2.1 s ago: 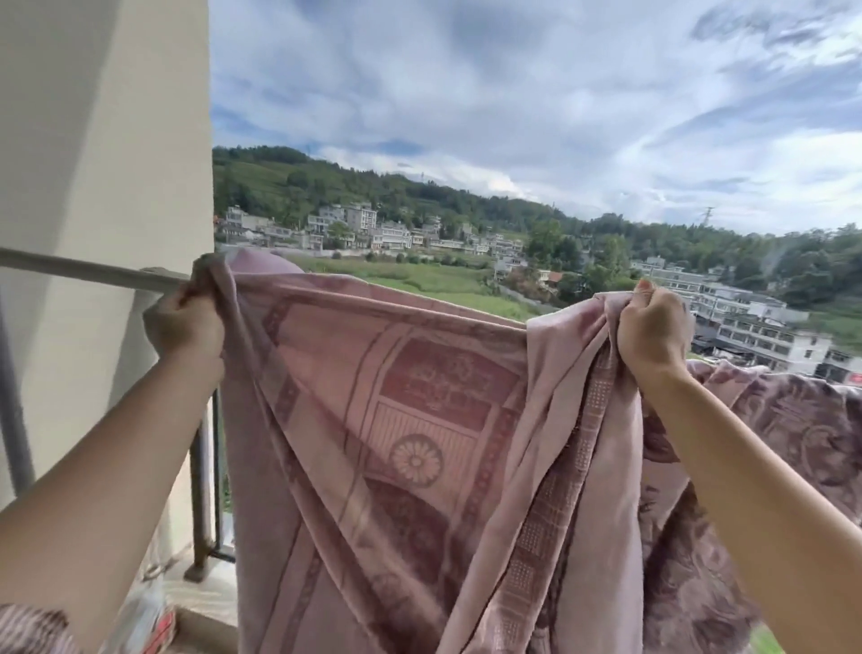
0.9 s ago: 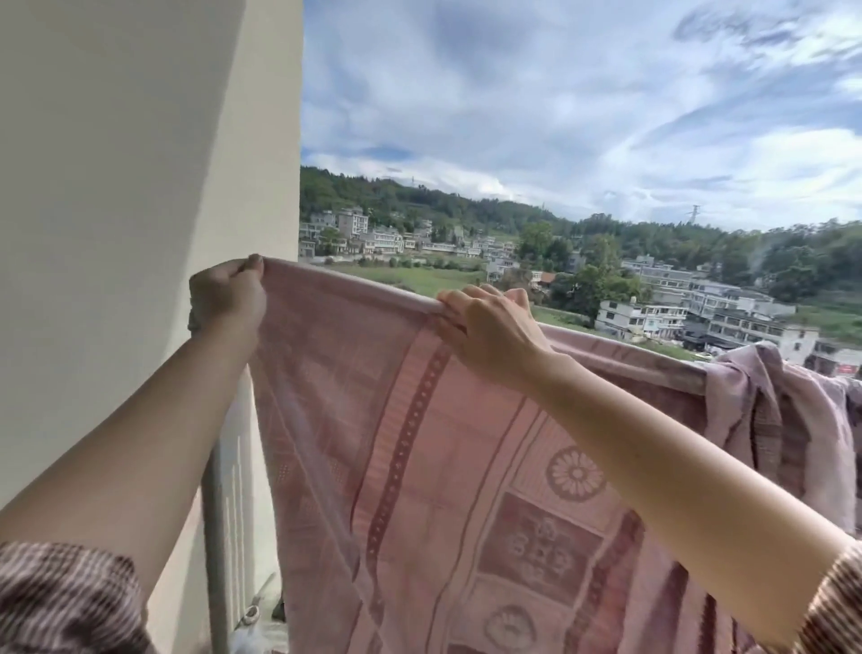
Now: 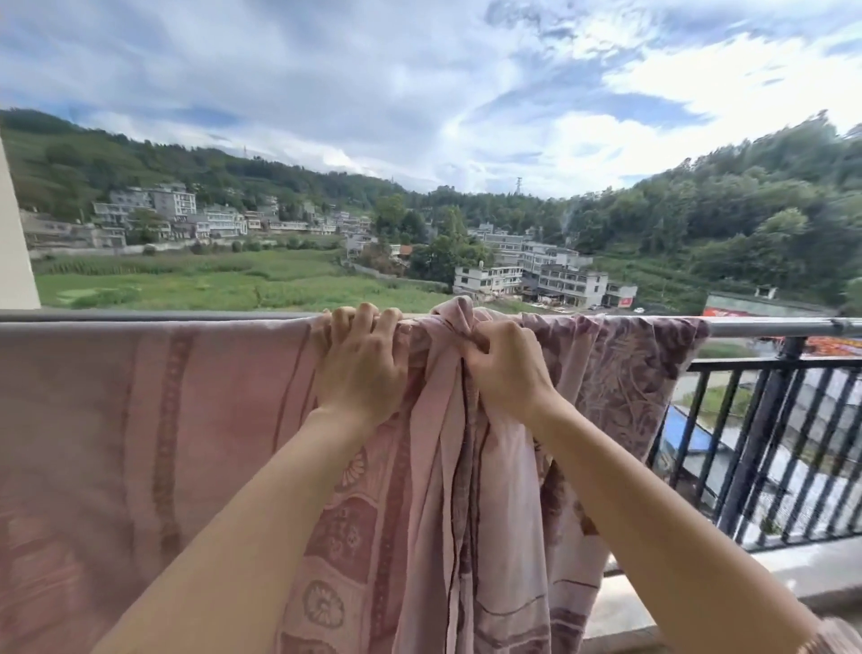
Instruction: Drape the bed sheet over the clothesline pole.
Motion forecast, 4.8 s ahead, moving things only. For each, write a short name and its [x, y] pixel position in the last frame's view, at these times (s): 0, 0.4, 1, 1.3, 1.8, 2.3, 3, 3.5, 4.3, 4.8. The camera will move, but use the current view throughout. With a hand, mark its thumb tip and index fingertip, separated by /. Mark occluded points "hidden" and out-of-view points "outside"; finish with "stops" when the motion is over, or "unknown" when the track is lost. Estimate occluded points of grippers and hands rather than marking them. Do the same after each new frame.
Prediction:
pink patterned bed sheet: [364, 472] [453, 463] [617, 449] [687, 436] [800, 415] outside outside outside outside outside
left hand: [401, 326]/[394, 318] [403, 322]/[386, 329] [557, 310]/[541, 312] [626, 296]/[583, 305] [799, 303]/[779, 315] outside outside outside outside outside
right hand: [455, 325]/[477, 357] [642, 274]/[629, 290] [771, 303]/[769, 335] [837, 299]/[845, 312] outside outside outside outside outside outside

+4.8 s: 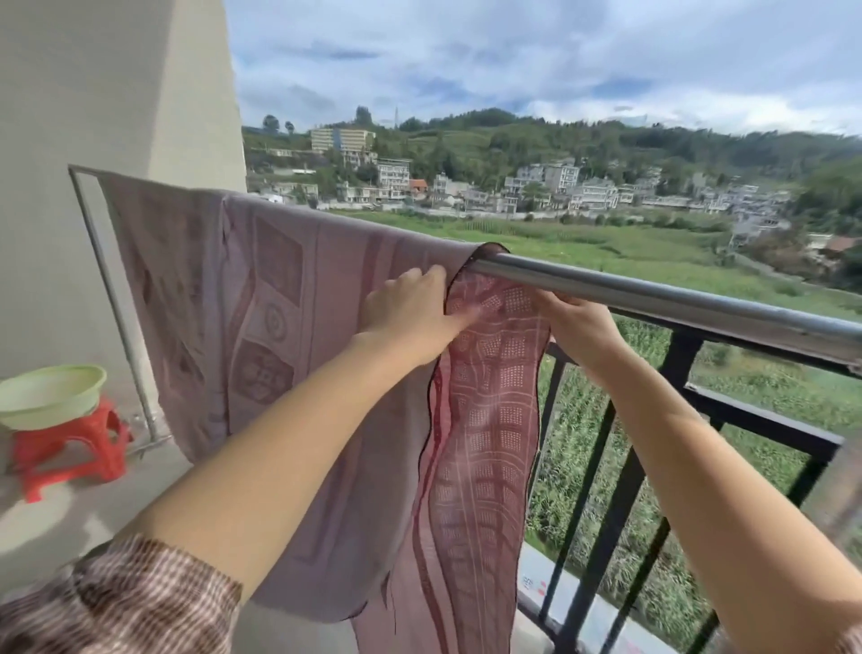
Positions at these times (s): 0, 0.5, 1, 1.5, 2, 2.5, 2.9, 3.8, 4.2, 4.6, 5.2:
pink patterned bed sheet: [330, 384] [348, 394] [367, 406] [430, 424] [446, 441] [459, 444] [491, 441] [568, 527] [422, 413] stops
left hand: [481, 299]/[440, 291] [482, 290]/[437, 288] [581, 290]/[553, 327] [783, 361]/[704, 384] [738, 347]/[712, 360] [808, 332]/[785, 365] outside outside [412, 419]/[420, 423] [164, 370]/[177, 368] [147, 246]/[160, 241]
right hand: [532, 282]/[521, 304] [561, 293]/[562, 309] [609, 298]/[599, 299] [687, 377]/[679, 391] outside [743, 446]/[681, 414] outside/[852, 325] outside [564, 285]/[533, 293] [268, 355]/[266, 357] [192, 197]/[196, 192]

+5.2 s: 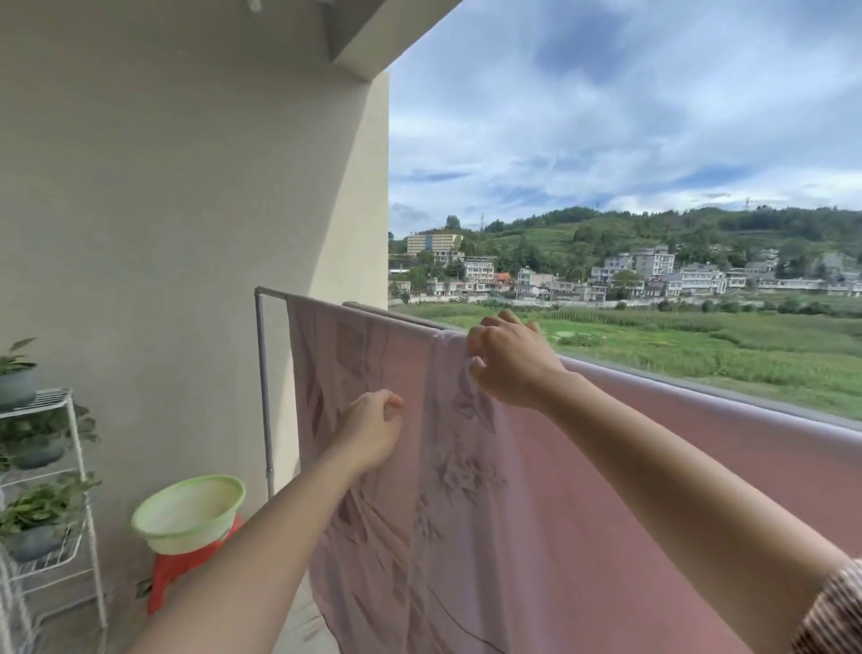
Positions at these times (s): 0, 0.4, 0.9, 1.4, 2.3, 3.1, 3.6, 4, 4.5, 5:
pink patterned bed sheet: [512, 492] [457, 438] [425, 459] [397, 434] [367, 400] [328, 370] [292, 361] [268, 346] [278, 346] [282, 339]
left hand: [391, 413]/[401, 402] [424, 324]/[437, 319] [409, 310]/[413, 321] [306, 304]/[314, 315] [338, 310]/[350, 302] [309, 296]/[316, 308] [278, 282]/[284, 286] [236, 287]/[246, 294] [247, 298]/[248, 303] [259, 287]/[260, 293]
right hand: [473, 354]/[469, 344] [471, 321]/[485, 340] [502, 320]/[523, 365] [504, 329]/[530, 360] [384, 305]/[391, 321] [316, 301]/[312, 309] [292, 282]/[286, 289] [254, 285]/[258, 290] [271, 288]/[278, 288] [279, 286]/[282, 287]

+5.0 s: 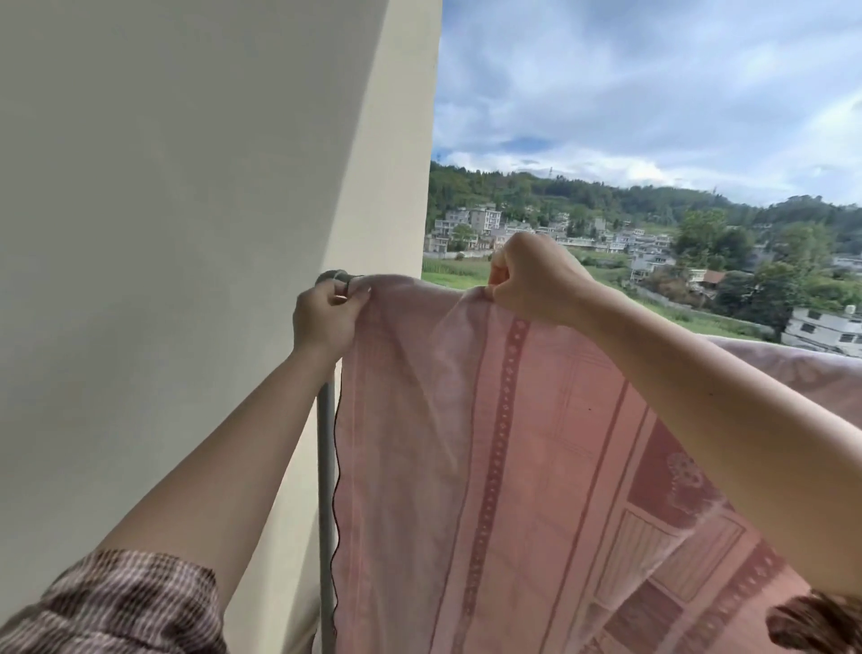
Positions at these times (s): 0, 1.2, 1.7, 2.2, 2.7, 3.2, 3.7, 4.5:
pink patterned bed sheet: [566, 479] [435, 504] [446, 506] [434, 478] [409, 456] [428, 478] [474, 494] [652, 604]
left hand: [366, 282]/[362, 302] [295, 321]/[312, 343] [310, 446]/[306, 474] [285, 460]/[295, 464] [284, 262]/[296, 268] [301, 273]/[307, 295] [276, 287]/[292, 290] [509, 307]/[515, 301]
right hand: [494, 288]/[501, 294] [391, 280]/[393, 283] [382, 294]/[384, 280] [345, 278]/[352, 273] [333, 257]/[340, 265] [352, 284]/[368, 275] [397, 296]/[401, 292] [684, 348]/[673, 348]

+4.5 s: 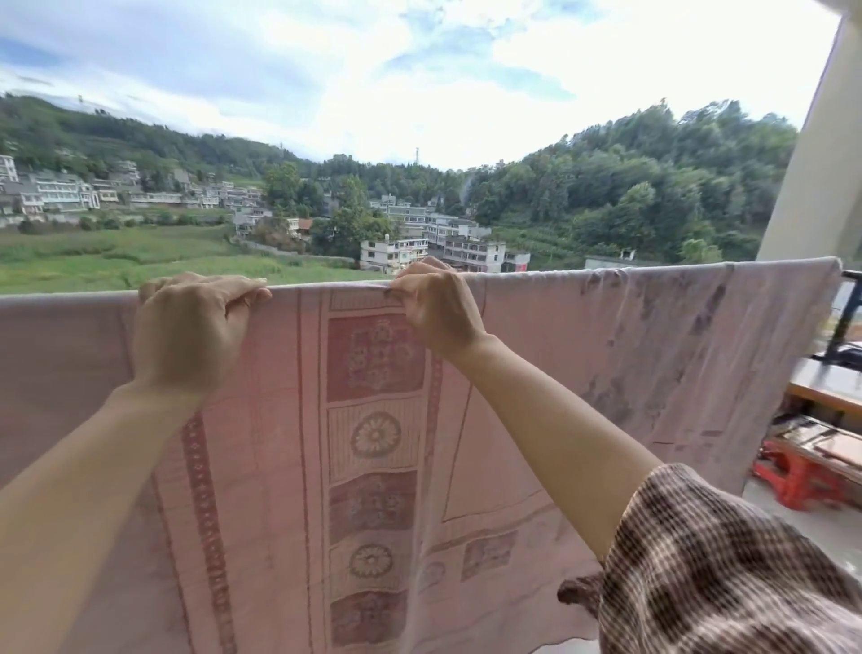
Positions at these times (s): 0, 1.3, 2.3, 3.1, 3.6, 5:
pink patterned bed sheet: [444, 452] [448, 399] [448, 399] [448, 399] [803, 315] [792, 327]
left hand: [258, 293]/[257, 285] [771, 396]/[761, 368] [850, 340]/[844, 324] [826, 340]/[812, 341] [809, 336]/[806, 331] [814, 375]/[819, 379]
right hand: [401, 290]/[393, 292] [836, 406]/[832, 394] outside [814, 345]/[803, 341] [796, 345]/[809, 345] [799, 361]/[810, 361]

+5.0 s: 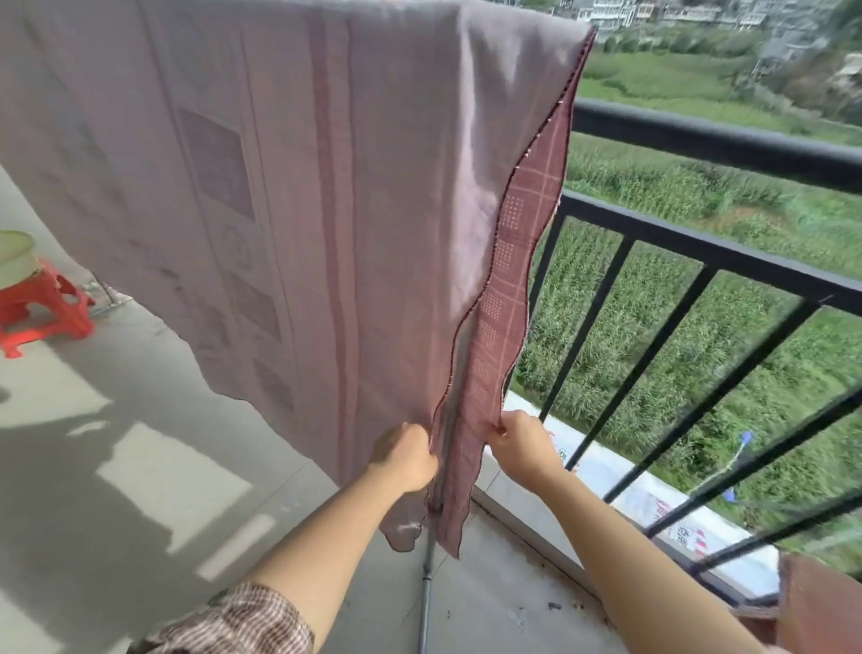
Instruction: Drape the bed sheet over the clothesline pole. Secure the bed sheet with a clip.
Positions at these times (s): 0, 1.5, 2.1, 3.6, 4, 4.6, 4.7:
pink patterned bed sheet: [317, 236] outside outside [315, 262] [328, 255] [333, 250] [351, 245]
silver metal clip: hidden outside outside [552, 324] [519, 303] [512, 319] hidden
left hand: [434, 449]/[426, 462] outside outside [504, 245]/[511, 261] [509, 251]/[515, 262] [534, 284]/[541, 278] [562, 316]/[576, 311]
right hand: [485, 421]/[501, 449] outside outside [539, 335]/[567, 346] [514, 310]/[541, 333] [500, 337]/[545, 308] [532, 369]/[567, 352]

